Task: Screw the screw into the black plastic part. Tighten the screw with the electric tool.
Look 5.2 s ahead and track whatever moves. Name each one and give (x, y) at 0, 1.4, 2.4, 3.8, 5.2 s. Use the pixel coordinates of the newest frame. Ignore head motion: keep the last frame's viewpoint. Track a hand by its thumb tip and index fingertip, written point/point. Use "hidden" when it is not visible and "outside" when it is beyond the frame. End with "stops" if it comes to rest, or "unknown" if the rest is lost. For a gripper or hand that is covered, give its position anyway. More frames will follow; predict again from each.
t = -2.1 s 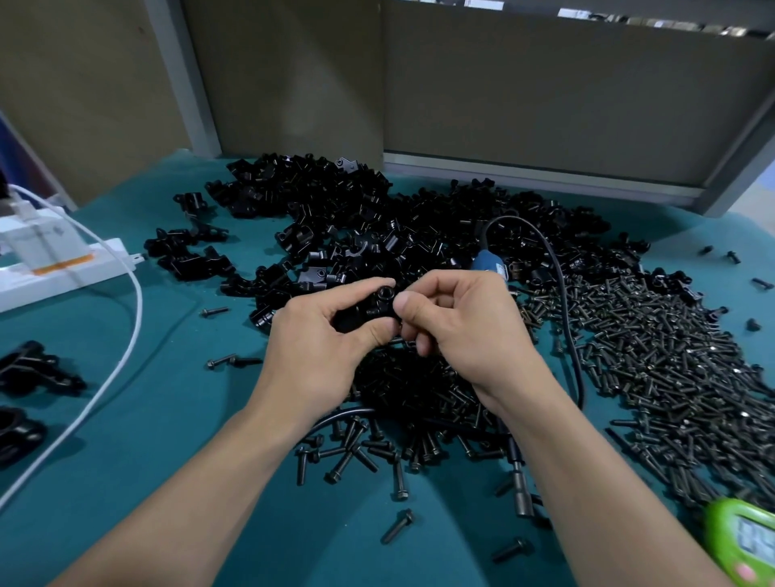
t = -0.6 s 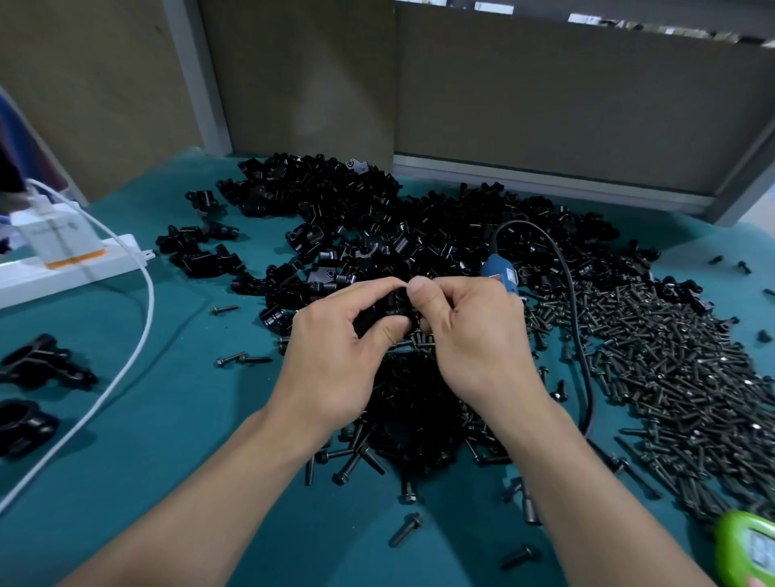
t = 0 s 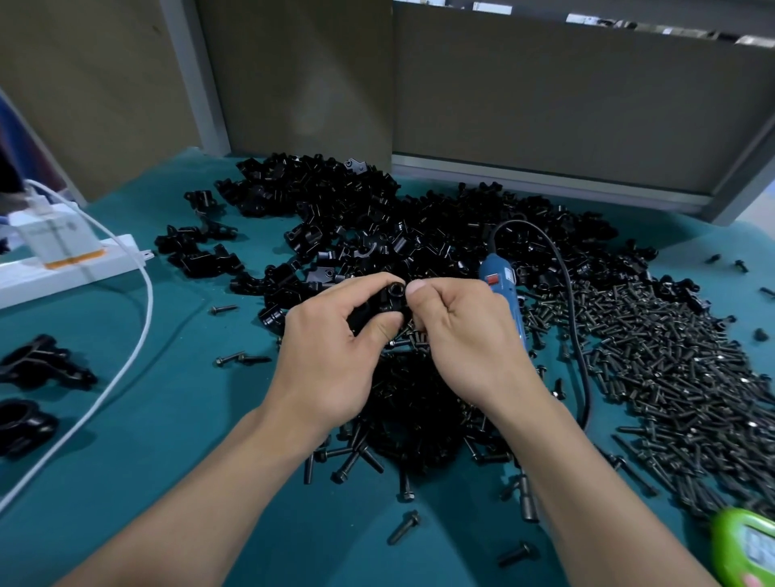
black plastic clamp part: (379, 306) (376, 311) (398, 327) (396, 328) (388, 331)
blue electric screwdriver: (511, 346) (507, 356) (592, 286) (588, 285) (598, 261)
dark metal screw: (407, 305) (399, 310) (430, 329) (420, 316) (407, 319)
left hand: (392, 313)/(401, 275) (396, 311)/(396, 275) (413, 337)/(426, 299) (407, 330)/(414, 294) (409, 342)/(419, 310)
right hand: (414, 279)/(426, 332) (462, 324)/(523, 319) (562, 245)/(582, 255) (550, 247)/(576, 249) (542, 235)/(580, 230)

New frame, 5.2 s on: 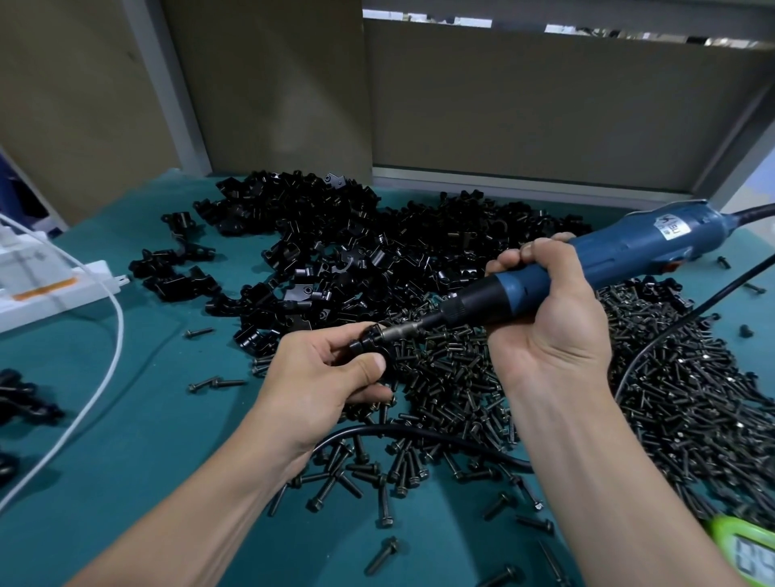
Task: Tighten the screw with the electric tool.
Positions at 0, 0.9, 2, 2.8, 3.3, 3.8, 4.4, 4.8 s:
black plastic clamp part: (361, 349) (354, 337) (354, 357) (386, 359) (376, 357) (373, 381) (377, 380) (379, 372)
blue electric screwdriver: (567, 269) (526, 311) (540, 303) (550, 302) stops
left hand: (386, 358)/(390, 326) (360, 350)/(365, 290) (335, 318)/(363, 338) (395, 389)/(404, 330) (366, 336)/(370, 308) (387, 391)/(380, 317) (390, 386)/(398, 331) (396, 380)/(396, 327)
right hand: (512, 245)/(549, 238) (500, 269)/(514, 276) (507, 265)/(524, 273) (512, 265)/(532, 272) (514, 264)/(536, 269) (509, 270)/(531, 273) (504, 276)/(529, 272) (509, 267)/(529, 270)

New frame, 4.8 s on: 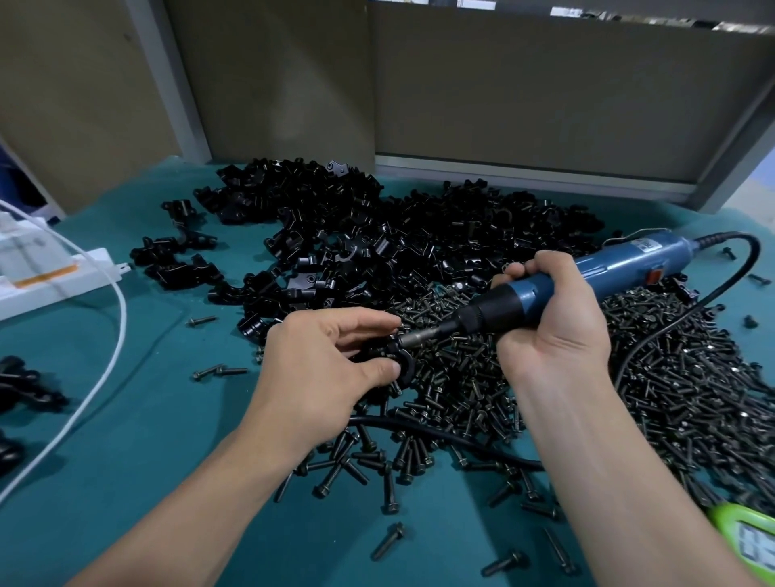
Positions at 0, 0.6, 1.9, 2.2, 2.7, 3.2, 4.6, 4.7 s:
black plastic clamp part: (385, 361) (355, 371) (359, 328) (356, 340) (373, 347) (360, 343) (362, 347) (363, 351)
blue electric screwdriver: (557, 288) (541, 297) (558, 290) (551, 291) (552, 294) (541, 294) (534, 301) (531, 300)
left hand: (402, 369)/(403, 316) (347, 329)/(366, 288) (418, 361)/(365, 298) (381, 365)/(381, 323) (402, 367)/(411, 330) (386, 361)/(367, 367) (378, 364)/(373, 351) (383, 374)/(375, 370)
right hand: (517, 255)/(536, 259) (494, 271)/(524, 263) (515, 264)/(539, 262) (512, 263)/(534, 264) (517, 259)/(537, 265) (506, 260)/(522, 269) (499, 265)/(518, 274) (499, 265)/(516, 274)

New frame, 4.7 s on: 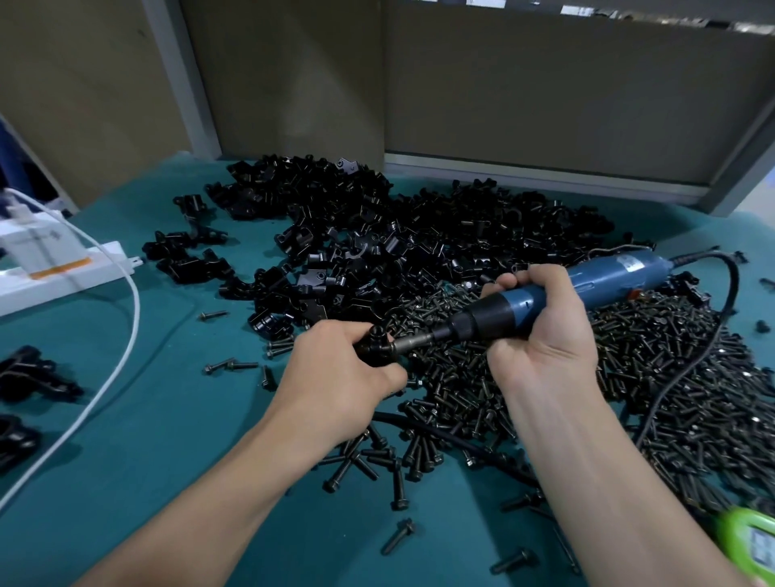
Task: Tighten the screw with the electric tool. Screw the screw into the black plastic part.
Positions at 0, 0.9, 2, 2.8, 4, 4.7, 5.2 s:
black plastic clamp part: (373, 347) (369, 341) (357, 334) (368, 342) (382, 348) (359, 341) (375, 348)
blue electric screwdriver: (542, 300) (547, 283) (555, 284) (544, 296) (566, 291) (545, 294) (546, 292)
left hand: (392, 371)/(385, 367) (393, 367)/(387, 359) (385, 358)/(394, 333) (385, 366)/(388, 352) (403, 374)/(388, 372) (383, 365)/(388, 347) (390, 374)/(391, 361)
right hand: (510, 265)/(527, 274) (510, 249)/(527, 254) (614, 201)/(521, 246) (606, 221)/(525, 253) (564, 243)/(571, 256) (589, 223)/(523, 247) (519, 239)/(528, 241)

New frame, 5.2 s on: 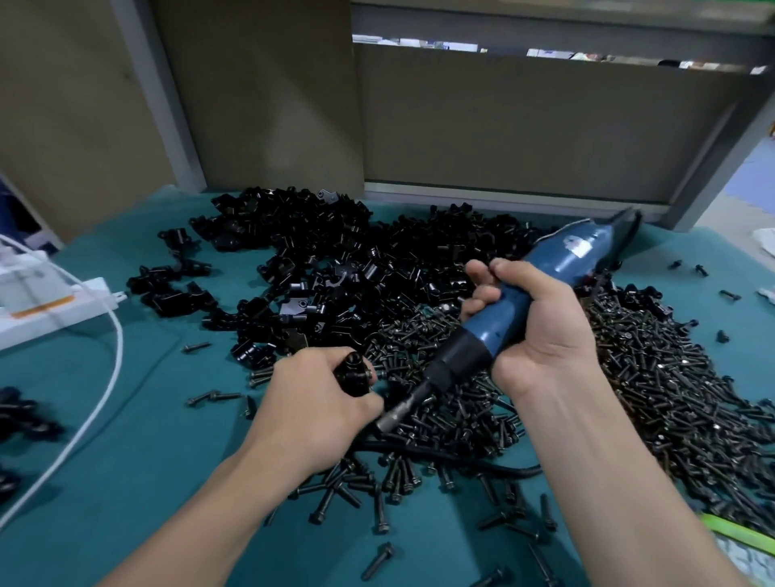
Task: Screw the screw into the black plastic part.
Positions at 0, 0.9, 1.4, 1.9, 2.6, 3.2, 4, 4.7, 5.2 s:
black plastic clamp part: (352, 374) (353, 373) (348, 370) (348, 371) (319, 341) (343, 339) (363, 339) (370, 338) (366, 344)
blue electric screwdriver: (509, 315) (517, 317) (509, 321) (517, 317) (509, 314) (464, 350) stops
left hand: (368, 399)/(368, 386) (369, 394)/(363, 389) (367, 394)/(357, 392) (364, 390)/(359, 388) (318, 343)/(325, 328) (376, 350)/(372, 328) (371, 354)/(370, 325) (361, 339)/(375, 312) (360, 345)/(370, 324)
right hand: (481, 267)/(490, 268) (501, 278)/(519, 279) (496, 284)/(515, 283) (503, 276)/(523, 275) (494, 277)/(511, 275) (450, 285)/(471, 322) (366, 347)/(378, 329) (359, 351)/(379, 334) (365, 359)/(355, 339)

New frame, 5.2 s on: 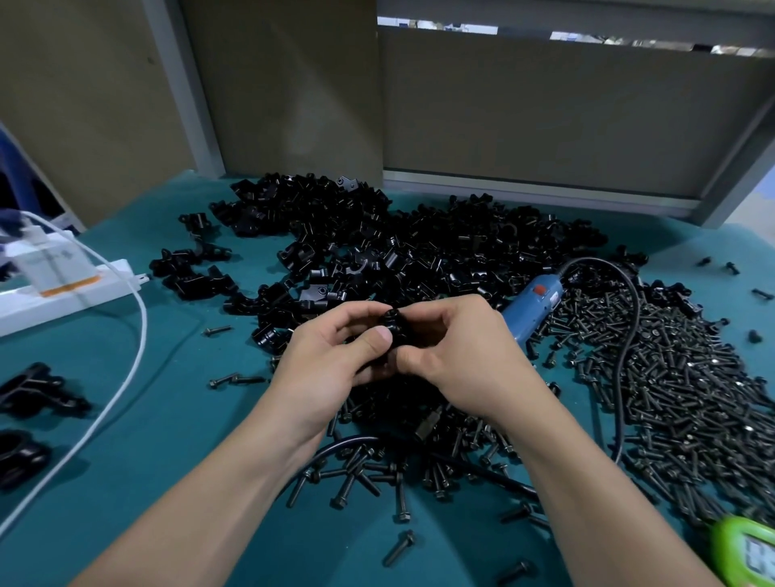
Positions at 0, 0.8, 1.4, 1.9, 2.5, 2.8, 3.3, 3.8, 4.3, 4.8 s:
black plastic clamp part: (391, 332) (371, 327) (381, 332) (378, 334) (389, 338) (395, 342) (391, 340) (402, 349) (432, 355) (413, 356)
blue electric screwdriver: (504, 336) (504, 336) (501, 341) (555, 260) (545, 286) (529, 282) (531, 288) (508, 319) (507, 341) (507, 341)
left hand: (385, 333)/(396, 311) (373, 323)/(389, 308) (385, 328)/(388, 306) (389, 328)/(387, 307) (395, 333)/(399, 312) (401, 337)/(406, 317) (398, 335)/(399, 313) (409, 349)/(408, 320) (435, 363)/(431, 330) (422, 356)/(417, 323)
right hand: (389, 347)/(379, 327) (447, 301)/(454, 294) (527, 277)/(533, 292) (587, 179)/(584, 179) (604, 211)/(522, 229) (574, 220)/(522, 229) (568, 227)/(527, 233) (504, 281)/(512, 291) (636, 381)/(613, 370) (595, 398)/(574, 389)

